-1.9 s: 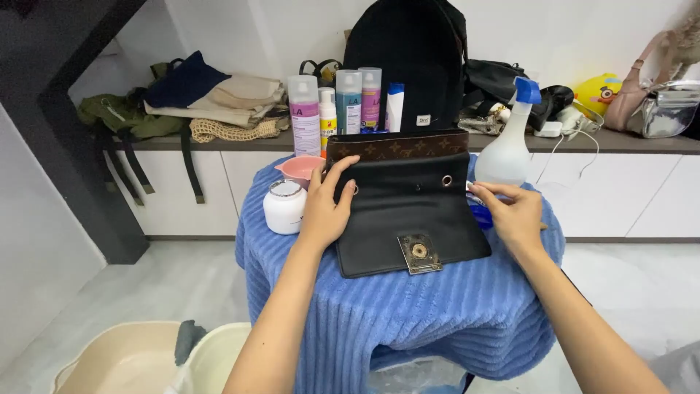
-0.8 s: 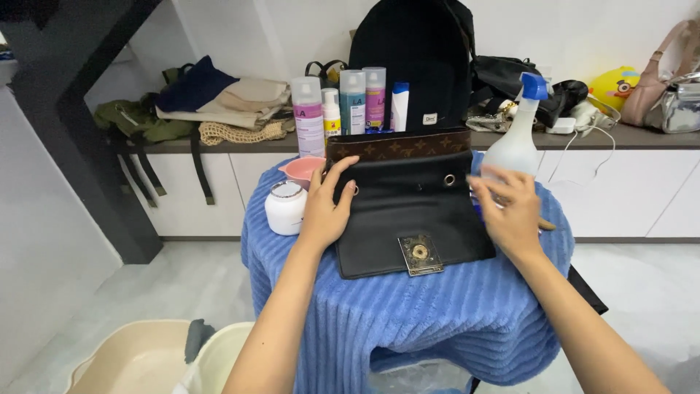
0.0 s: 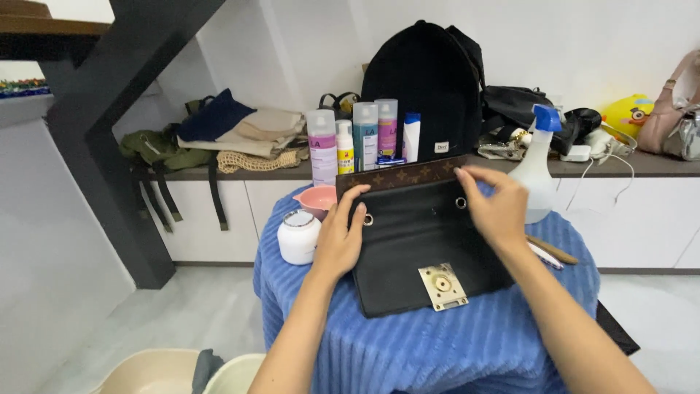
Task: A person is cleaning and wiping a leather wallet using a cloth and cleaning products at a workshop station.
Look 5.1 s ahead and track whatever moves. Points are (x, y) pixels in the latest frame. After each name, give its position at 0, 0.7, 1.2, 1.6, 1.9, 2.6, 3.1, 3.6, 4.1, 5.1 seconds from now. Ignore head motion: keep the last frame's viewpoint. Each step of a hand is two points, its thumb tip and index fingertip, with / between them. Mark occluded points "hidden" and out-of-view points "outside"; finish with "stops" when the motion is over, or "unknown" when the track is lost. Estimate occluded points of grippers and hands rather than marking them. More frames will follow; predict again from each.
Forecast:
right hand: (460, 171)/(460, 170) (430, 220)/(430, 184) (417, 228)/(431, 190) (415, 225)/(439, 186) (414, 243)/(437, 205) (418, 267)/(418, 233) (430, 272)/(440, 238) (428, 273)/(439, 229) (481, 207)/(493, 187) (446, 224)/(487, 215)

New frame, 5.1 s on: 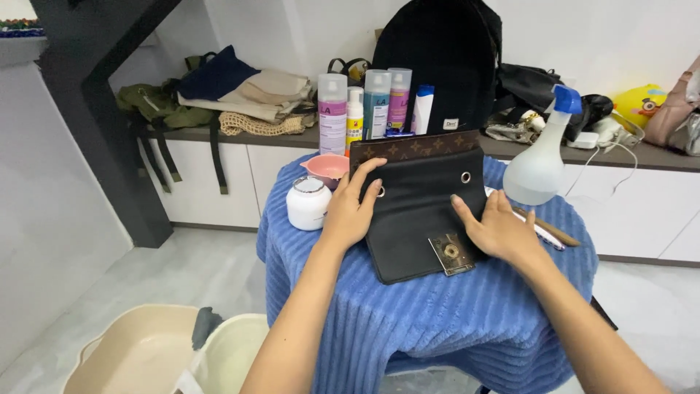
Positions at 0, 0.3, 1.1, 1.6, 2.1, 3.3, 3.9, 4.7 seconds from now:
right hand: (454, 200)/(494, 194) (443, 224)/(468, 202) (456, 236)/(459, 206) (450, 254)/(451, 209) (485, 302)/(468, 247) (478, 292)/(469, 257) (482, 264)/(491, 234) (478, 263)/(485, 233)

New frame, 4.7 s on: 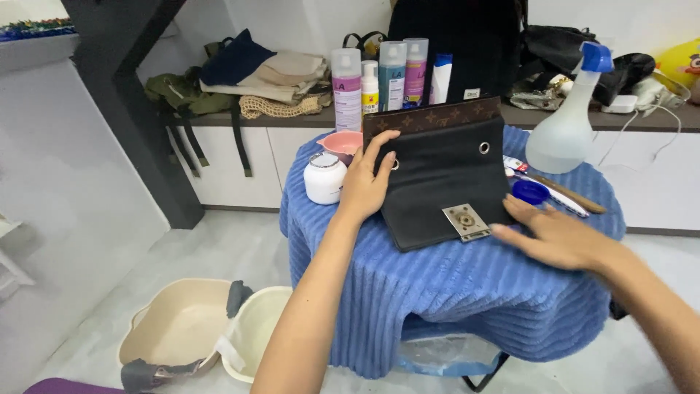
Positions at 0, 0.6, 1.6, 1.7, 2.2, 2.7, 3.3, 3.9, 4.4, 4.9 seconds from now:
right hand: (494, 230)/(503, 201) (483, 240)/(475, 219) (566, 171)/(534, 184) (562, 170)/(530, 184) (479, 243)/(494, 204) (481, 233)/(508, 183) (487, 230)/(514, 171) (507, 241)/(493, 224) (481, 222)/(495, 204) (467, 210)/(486, 181)

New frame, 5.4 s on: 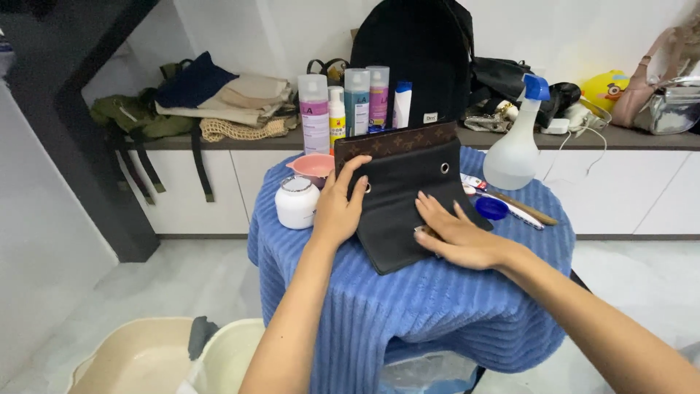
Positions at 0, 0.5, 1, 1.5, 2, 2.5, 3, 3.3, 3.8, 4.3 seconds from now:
right hand: (414, 235)/(414, 201) (428, 195)/(446, 169) (396, 210)/(411, 156) (432, 149)/(450, 127) (470, 144)/(483, 145) (484, 139)/(487, 141) (498, 137)/(480, 145) (471, 141)/(459, 149) (455, 154)/(457, 134) (452, 154)/(463, 132)

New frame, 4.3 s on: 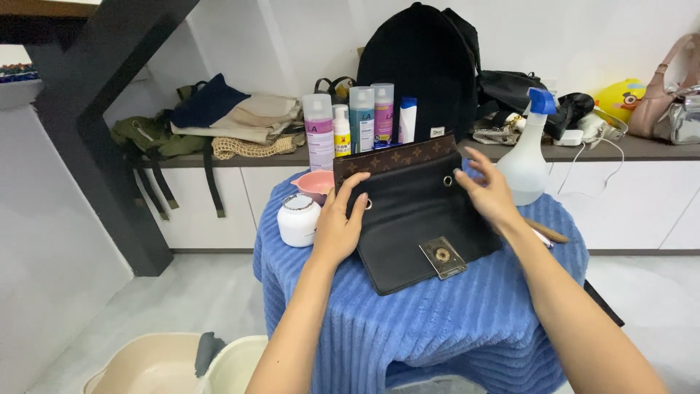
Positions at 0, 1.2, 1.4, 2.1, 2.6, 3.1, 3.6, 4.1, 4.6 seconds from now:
left hand: (363, 193)/(368, 170) (364, 193)/(368, 170) (363, 194)/(367, 170) (362, 193)/(367, 171) (362, 193)/(367, 170) (361, 193)/(367, 170) (362, 192)/(368, 170) (361, 197)/(368, 174) (307, 201)/(272, 190)
right hand: (456, 172)/(468, 149) (454, 179)/(463, 157) (456, 177)/(467, 160) (454, 182)/(461, 163) (457, 174)/(459, 162) (466, 159)/(464, 162) (502, 163)/(475, 167) (515, 220)/(518, 217) (535, 287)/(509, 274)

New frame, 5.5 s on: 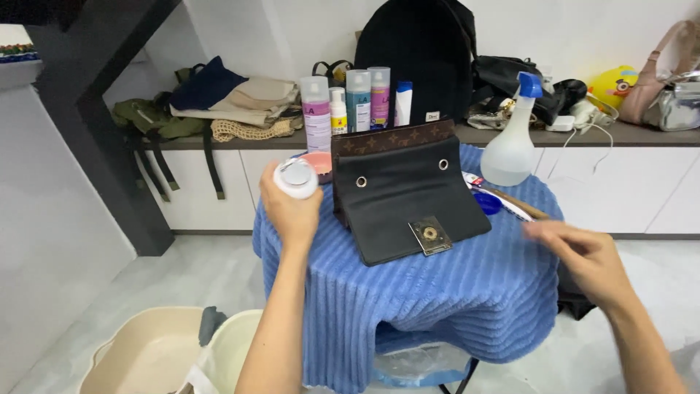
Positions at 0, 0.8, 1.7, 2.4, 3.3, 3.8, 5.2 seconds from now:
white cream jar: (296, 181) (336, 188) (339, 192) (343, 193) (294, 181) (307, 195) (299, 202)
left hand: (314, 189)/(275, 163) (352, 193)/(347, 174) (357, 195)/(346, 173) (357, 197)/(359, 181) (324, 187)/(274, 166) (331, 206)/(295, 180) (354, 172)/(353, 152)
right hand: (543, 236)/(527, 233) (363, 253)/(368, 248) (376, 224)/(373, 200) (378, 238)/(366, 212) (431, 193)/(431, 192) (425, 197)/(428, 189) (440, 184)/(441, 183)

